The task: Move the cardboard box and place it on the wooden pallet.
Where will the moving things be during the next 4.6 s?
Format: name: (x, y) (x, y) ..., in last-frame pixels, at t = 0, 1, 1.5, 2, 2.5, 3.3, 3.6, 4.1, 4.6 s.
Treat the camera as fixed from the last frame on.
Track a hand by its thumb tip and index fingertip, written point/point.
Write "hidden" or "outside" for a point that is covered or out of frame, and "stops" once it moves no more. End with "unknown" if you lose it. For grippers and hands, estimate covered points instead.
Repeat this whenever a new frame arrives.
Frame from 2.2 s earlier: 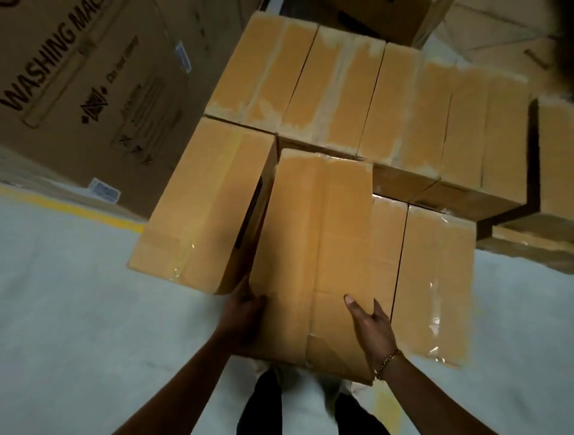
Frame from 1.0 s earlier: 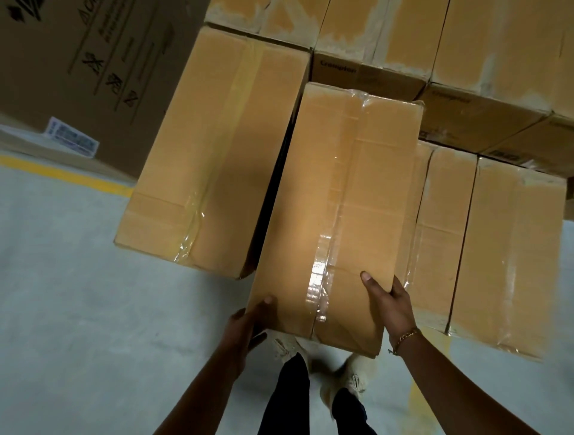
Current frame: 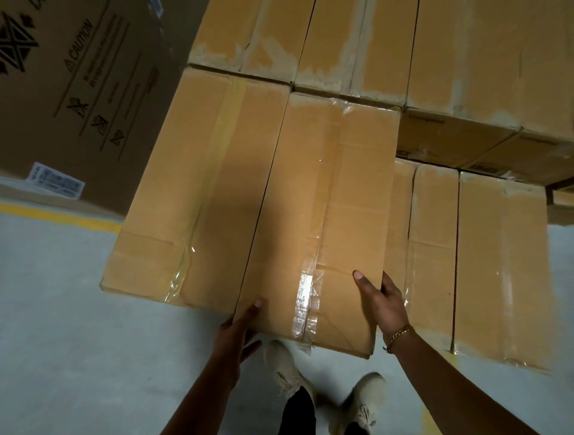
left hand: (260, 305)/(249, 306) (263, 300)/(257, 302) (262, 296)/(254, 302) (248, 303)/(200, 290) outside/(500, 331) unknown
right hand: (358, 273)/(365, 264) (350, 271)/(361, 262) (352, 267)/(371, 257) (403, 308)/(428, 275) outside unknown

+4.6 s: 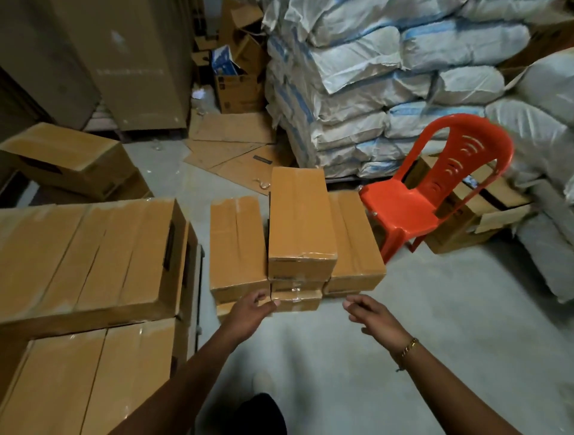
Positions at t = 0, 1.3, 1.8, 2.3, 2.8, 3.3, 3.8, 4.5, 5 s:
brown taped cardboard box: (301, 218) (303, 220) (282, 235) (189, 343) outside outside outside outside outside
left hand: (279, 301)/(270, 291) (287, 220)/(281, 219) (275, 252)/(256, 253) (197, 411)/(165, 429) outside outside outside outside outside
right hand: (346, 303)/(345, 301) (326, 215)/(338, 220) (324, 221)/(325, 222) (240, 317)/(235, 305) outside/(140, 419) outside/(75, 407) outside outside outside

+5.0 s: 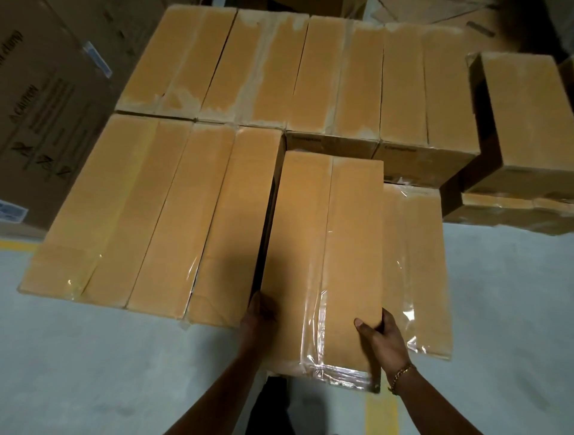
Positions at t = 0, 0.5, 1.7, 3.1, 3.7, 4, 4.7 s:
brown taped cardboard box: (325, 265) (328, 256) (320, 240) (281, 224) stops
brown taped cardboard box: (527, 117) (527, 117) (527, 117) (527, 117) (527, 117) (526, 116) (502, 131)
left hand: (267, 316)/(270, 299) (262, 348)/(246, 353) (252, 316)/(232, 325) outside outside (572, 102)/(545, 107) (532, 118)/(516, 120)
right hand: (355, 323)/(366, 313) (354, 317)/(362, 307) (358, 282)/(379, 272) outside outside outside outside

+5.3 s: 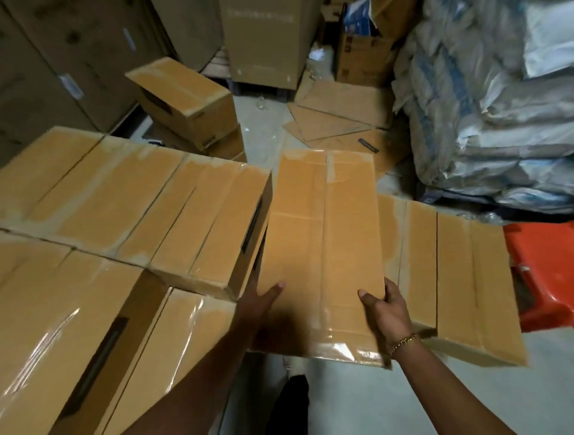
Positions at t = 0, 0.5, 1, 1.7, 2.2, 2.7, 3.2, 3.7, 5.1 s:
brown taped cardboard box: (323, 251) (257, 325) (182, 399) (188, 399) (193, 384) (198, 370) (202, 352) (208, 343) (160, 339)
left hand: (286, 282)/(269, 273) outside/(126, 416) outside outside outside outside outside outside outside/(84, 420)
right hand: (359, 295)/(370, 280) outside/(284, 402) outside outside outside outside outside outside outside

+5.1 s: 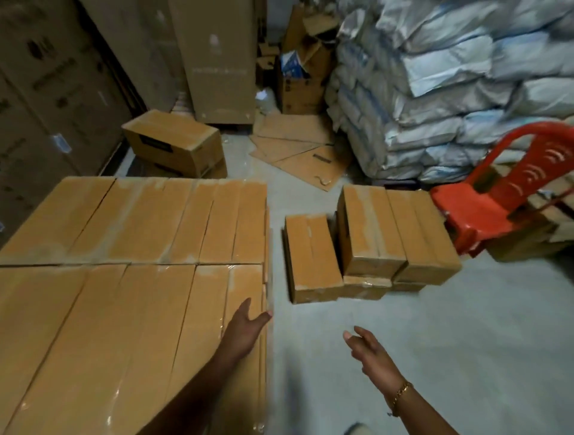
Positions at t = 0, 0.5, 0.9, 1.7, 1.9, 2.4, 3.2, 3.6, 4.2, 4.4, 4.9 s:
brown taped cardboard box: (313, 254) (313, 254) (313, 254) (313, 252) (311, 255) (310, 247) (331, 230) (275, 272) (51, 395) outside outside
left hand: (272, 309)/(251, 297) (402, 276)/(376, 272) (358, 261)/(348, 261) (303, 268)/(295, 267) (299, 271)/(292, 273) (302, 262)/(295, 259) (322, 265)/(301, 257) (257, 338)/(225, 331) outside outside outside
right hand: (347, 336)/(350, 329) (462, 294)/(456, 299) (405, 263)/(404, 269) (328, 264)/(336, 262) (326, 266)/(333, 267) (325, 259)/(330, 259) (367, 251)/(370, 249) (322, 304)/(328, 292) outside/(127, 406) outside/(62, 416) outside

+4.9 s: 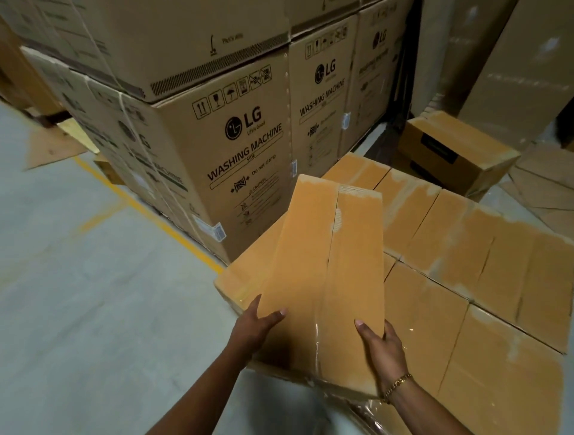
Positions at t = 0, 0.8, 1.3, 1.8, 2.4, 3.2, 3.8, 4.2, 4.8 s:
brown taped cardboard box: (326, 280) (268, 231) (265, 233) (272, 232) (279, 236) stops
left hand: (286, 304)/(269, 292) (225, 238)/(227, 236) (226, 235)/(229, 235) (232, 236)/(231, 235) (235, 235)/(236, 235) (230, 244)/(228, 248) (234, 232)/(229, 227) (287, 263)/(291, 236) outside
right hand: (357, 323)/(371, 318) (264, 257)/(284, 266) (254, 252)/(278, 268) (256, 259)/(279, 273) (262, 263)/(284, 277) (262, 273)/(279, 291) (263, 260)/(293, 283) (307, 323)/(339, 340) outside

